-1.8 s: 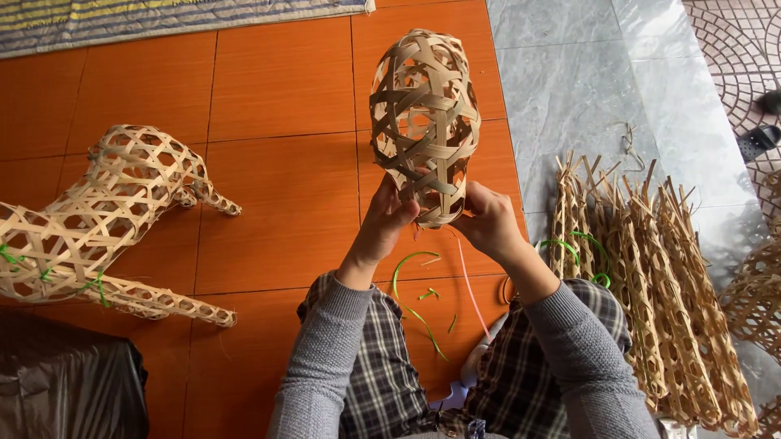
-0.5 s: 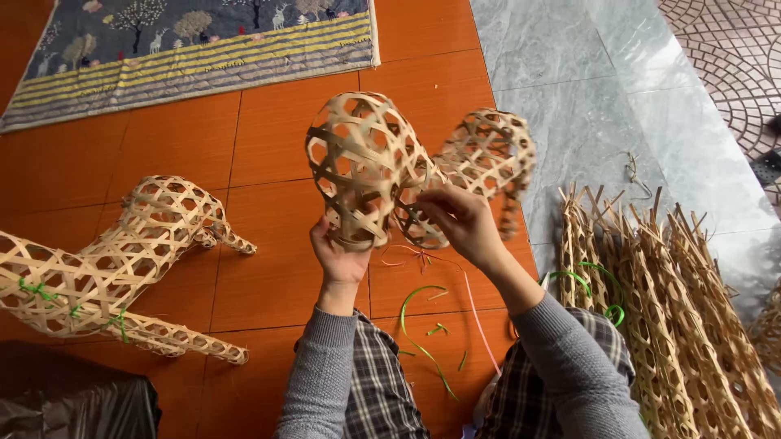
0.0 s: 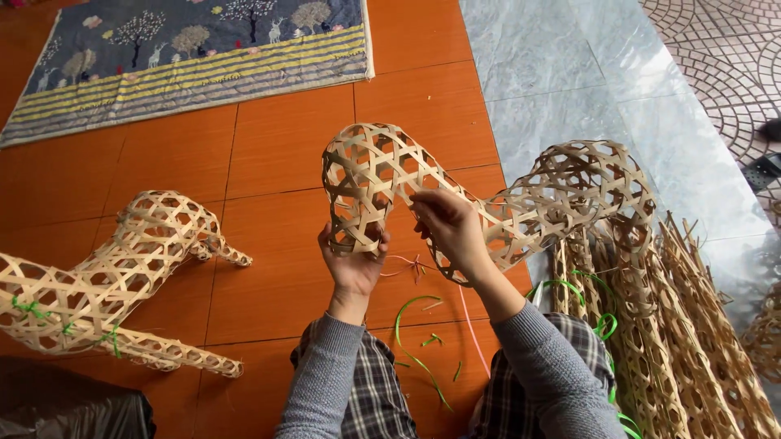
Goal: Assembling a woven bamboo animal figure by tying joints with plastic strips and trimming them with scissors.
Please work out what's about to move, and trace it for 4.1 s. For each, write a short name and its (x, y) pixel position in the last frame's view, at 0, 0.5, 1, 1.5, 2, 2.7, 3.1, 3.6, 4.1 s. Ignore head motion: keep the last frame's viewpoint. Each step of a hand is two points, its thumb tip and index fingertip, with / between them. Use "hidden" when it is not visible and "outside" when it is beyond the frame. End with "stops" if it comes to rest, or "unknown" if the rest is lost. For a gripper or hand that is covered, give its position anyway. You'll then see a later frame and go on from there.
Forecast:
woven bamboo animal figure with two legs: (482, 217) (482, 226) (490, 241) (496, 248) (379, 181) (368, 199) (389, 202) (401, 208) (412, 211)
gold-handled scissors: (523, 306) (523, 306) (523, 306) (523, 306) (523, 306) (520, 319) (377, 293) (340, 272) (349, 271)
left hand: (323, 221)/(371, 212) (341, 226)/(388, 213) (352, 227)/(395, 215) (352, 231)/(398, 219) (263, 235)/(302, 210) (266, 231)/(289, 221) (298, 235)/(313, 223) (303, 255)/(312, 234) (308, 253)/(323, 238)
right hand: (417, 208)/(410, 203) (419, 206)/(416, 189) (427, 202)/(432, 201) (433, 194)/(438, 196) (450, 326)/(452, 329) (532, 304)/(532, 309) (370, 310)/(376, 290) (343, 284)/(343, 275) (349, 281)/(348, 281)

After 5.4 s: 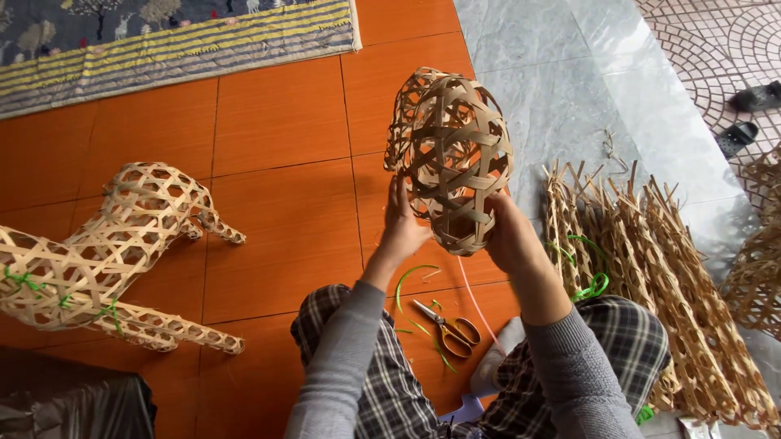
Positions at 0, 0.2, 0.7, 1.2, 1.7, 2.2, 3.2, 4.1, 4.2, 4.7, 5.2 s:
woven bamboo animal figure with two legs: (449, 156) (453, 158) (400, 149) (449, 96) (462, 125) (367, 117) (334, 110) (353, 105) (344, 103) (292, 70) (364, 83)
gold-handled scissors: (448, 328) (448, 328) (448, 328) (448, 328) (448, 328) (448, 328) (464, 245) (476, 260) (467, 278) (507, 267) (482, 232)
left hand: (436, 227)/(401, 171) (429, 229)/(402, 183) (410, 215)/(386, 191) (381, 201)/(342, 146) (422, 169)/(413, 161) (350, 149)/(356, 158) (312, 161)/(322, 165) (329, 159)/(338, 164) (324, 158)/(335, 164) (326, 162)/(353, 180) (370, 172)/(388, 202)
right hand: (482, 198)/(472, 181) (477, 195)/(464, 183) (426, 207)/(419, 180) (506, 185)/(529, 156) (492, 191)/(497, 178) (444, 312)/(449, 295) (466, 243)/(442, 242) (459, 266)/(461, 269) (457, 285)/(459, 278) (491, 279)/(482, 251) (464, 236)/(463, 211)

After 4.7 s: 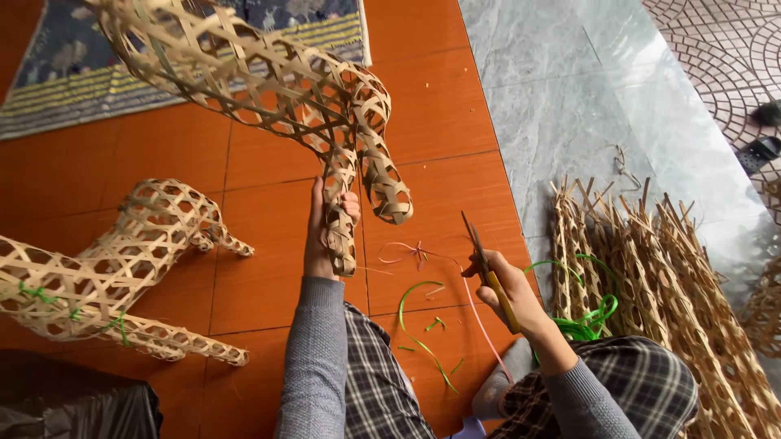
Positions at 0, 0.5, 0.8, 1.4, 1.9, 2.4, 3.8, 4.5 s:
woven bamboo animal figure with two legs: (281, 85) (353, 96) (386, 115) (397, 118) (392, 117) (394, 119) (315, 139) (311, 152)
gold-handled scissors: (489, 276) (460, 241) (466, 243) (476, 243) (477, 246) (485, 236) (403, 289) (414, 287)
left hand: (313, 172)/(341, 189) (359, 181)/(377, 210) (381, 189)/(401, 220) (383, 189)/(401, 214) (388, 196)/(403, 220) (399, 205)/(412, 226) (337, 178)/(299, 182) (356, 180)/(320, 167)
right hand: (475, 288)/(469, 260) (447, 244)/(445, 220) (468, 240)/(461, 228) (475, 246)/(471, 223) (476, 244)/(472, 233) (487, 235)/(487, 226) (431, 285)/(396, 300) (428, 287)/(414, 304)

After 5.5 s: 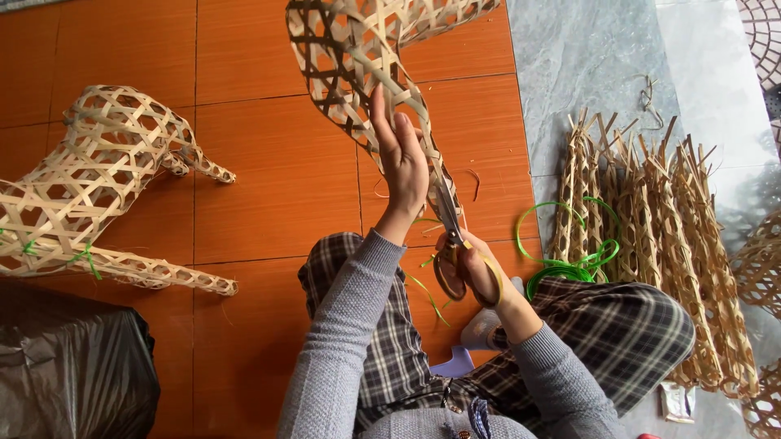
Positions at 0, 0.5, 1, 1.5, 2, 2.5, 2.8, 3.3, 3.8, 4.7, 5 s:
woven bamboo animal figure with two legs: (366, 61) (367, 80) (387, 96) (414, 90) (422, 97) (402, 94) (395, 98) (384, 133) (367, 121) (354, 166) (348, 166)
gold-handled scissors: (458, 246) (499, 242) (521, 224) (521, 224) (521, 224) (521, 224) (521, 224) (521, 224) (519, 229) (699, 235) (656, 328)
left hand: (399, 119)/(376, 86) (341, 103)/(316, 92) (447, 133)/(429, 82) (401, 174)/(375, 154) (396, 176)/(376, 157) (384, 170)/(371, 157) (388, 180)/(390, 173) (428, 209)/(426, 180) (433, 191)/(416, 166) (409, 240)/(396, 219) (406, 239)/(394, 218)
right hand: (476, 252)/(436, 249) (486, 245)/(504, 238) (410, 249)/(418, 212) (403, 251)/(412, 221) (458, 228)/(479, 184) (497, 210)/(507, 172) (517, 183)/(526, 145) (537, 155)/(522, 130) (504, 238)/(526, 230) (584, 193)/(598, 153) (558, 237)/(566, 211)

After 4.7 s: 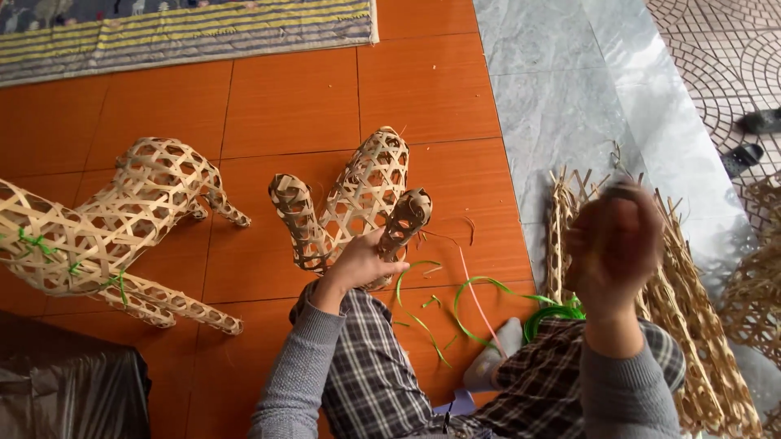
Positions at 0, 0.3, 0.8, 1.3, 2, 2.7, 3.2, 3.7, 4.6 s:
gold-handled scissors: (610, 219) (570, 232) (566, 250) (445, 234) (499, 276) stops
left hand: (407, 266)/(395, 249) (404, 265)/(394, 248) (410, 265)/(398, 245) (412, 263)/(402, 244) (402, 247)/(409, 224) (456, 226)/(454, 226) (450, 232)/(447, 233) (446, 232)/(444, 233) (443, 239)/(437, 240)
right hand: (552, 219)/(558, 185) (527, 243)/(531, 222) (442, 267)/(427, 234) (455, 266)/(453, 227) (480, 255)/(483, 207) (460, 253)/(462, 220) (458, 256)/(459, 225) stops

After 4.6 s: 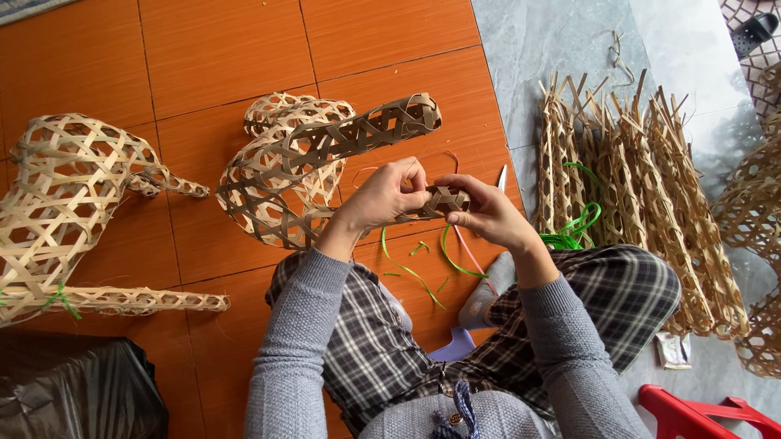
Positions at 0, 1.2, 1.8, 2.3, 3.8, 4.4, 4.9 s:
woven bamboo animal figure with two legs: (303, 161) (298, 173) (348, 123) (395, 115) (352, 158) (374, 195) (371, 195)
left hand: (426, 199)/(419, 203) (403, 213)/(398, 193) (404, 215)/(407, 210) (346, 179)/(333, 153) (372, 228)/(342, 184) (417, 242)/(392, 239) (411, 244)/(388, 227)
right hand: (443, 218)/(438, 181) (431, 157)/(435, 184) (465, 187)/(474, 160) (444, 227)/(460, 190) (478, 154)/(484, 143) (462, 162)/(479, 142) (470, 161)/(483, 144)

